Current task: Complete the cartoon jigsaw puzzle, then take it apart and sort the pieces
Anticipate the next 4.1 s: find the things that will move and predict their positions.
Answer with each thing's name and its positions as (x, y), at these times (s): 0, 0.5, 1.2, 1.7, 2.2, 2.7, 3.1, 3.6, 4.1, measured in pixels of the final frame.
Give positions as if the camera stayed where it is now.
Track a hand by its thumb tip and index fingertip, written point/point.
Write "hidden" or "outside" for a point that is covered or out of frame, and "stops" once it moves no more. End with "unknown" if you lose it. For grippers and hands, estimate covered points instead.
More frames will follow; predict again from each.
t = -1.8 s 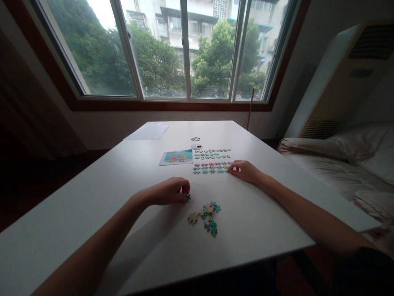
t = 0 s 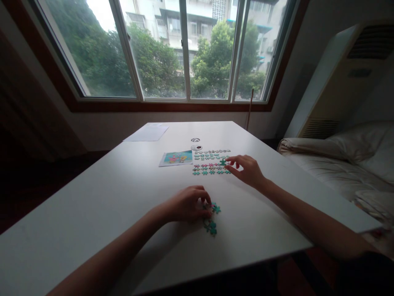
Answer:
teal-green jigsaw piece: (223, 163) (224, 157) (221, 153) stops
teal jigsaw piece: hidden hidden (199, 193) (202, 187) (205, 189) (209, 180) (224, 163) (223, 164) (222, 159)
left hand: (210, 216)/(212, 206) (208, 205)/(209, 199) (199, 194)/(202, 190) (198, 190)/(200, 188) (199, 189)/(203, 191) (199, 187)/(205, 184) (194, 187)/(196, 189) (194, 189)/(196, 192) (193, 190)/(193, 193)
right hand: (227, 167)/(226, 162) (226, 158)/(227, 156) (222, 154)/(223, 154) (216, 175)/(214, 176) (208, 190)/(209, 192) (214, 181)/(214, 183) (230, 165)/(229, 163) (230, 165)/(228, 165) (227, 160)/(227, 160)

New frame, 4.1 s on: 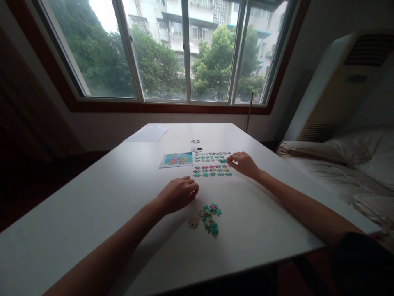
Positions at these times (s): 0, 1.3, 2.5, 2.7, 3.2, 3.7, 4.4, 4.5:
teal jigsaw piece: (223, 161) (228, 154) stops
pink and teal jigsaw piece: (214, 207) (213, 205) (212, 185) (212, 186) (227, 164) (232, 158) (235, 162) (235, 162)
left hand: (195, 192)/(195, 195) (196, 191)/(197, 194) (210, 185)/(208, 190) (211, 186)/(210, 191) (202, 189)/(201, 193) (196, 191)/(196, 194) (194, 193)/(194, 195) (194, 194)/(196, 196)
right hand: (228, 162)/(228, 162) (218, 207)/(212, 201) (218, 188)/(216, 183) (219, 188)/(216, 185) (232, 167)/(230, 166) (238, 160)/(237, 160) stops

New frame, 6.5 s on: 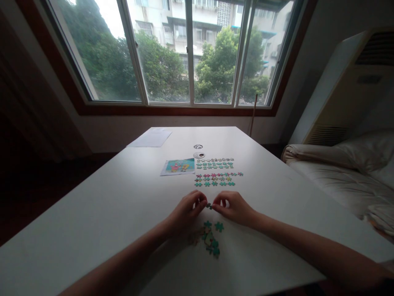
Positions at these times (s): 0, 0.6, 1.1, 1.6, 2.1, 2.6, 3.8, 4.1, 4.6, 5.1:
green patterned jigsaw piece: (209, 206) (209, 200) (233, 173) (230, 173) (236, 169) (235, 168) (234, 171) stops
plain turquoise jigsaw piece: (219, 227) (219, 227) (219, 227) (219, 227) (219, 227) (219, 227) (218, 223) (215, 217) (213, 219) (212, 207)
left hand: (206, 202)/(206, 205) (208, 196)/(207, 201) (203, 200)/(203, 204) (201, 203)/(201, 207) (199, 203)/(200, 208) (200, 205)/(201, 209) (204, 216)/(206, 219) (210, 224)/(210, 227) (208, 221)/(209, 225) (207, 209)/(206, 213)
right hand: (214, 206)/(215, 207) (212, 204)/(213, 207) (235, 176)/(234, 178) (233, 175)/(233, 178) (236, 170)/(241, 174) (235, 169)/(241, 173) (220, 231)/(217, 222) (216, 224)/(215, 212) (215, 227)/(213, 211) (216, 208)/(216, 214)

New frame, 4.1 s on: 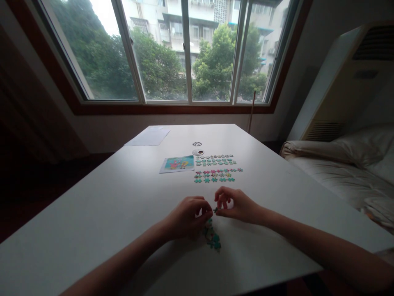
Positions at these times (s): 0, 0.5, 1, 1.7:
plain turquoise jigsaw piece: (216, 210) (214, 213) (212, 201) (229, 175)
left hand: (211, 215)/(211, 218) (209, 213)/(210, 216) (208, 200)/(207, 205) (208, 225)/(208, 223)
right hand: (218, 215)/(216, 203) (216, 218)/(214, 202) (217, 199)/(217, 205) (234, 176)/(234, 181)

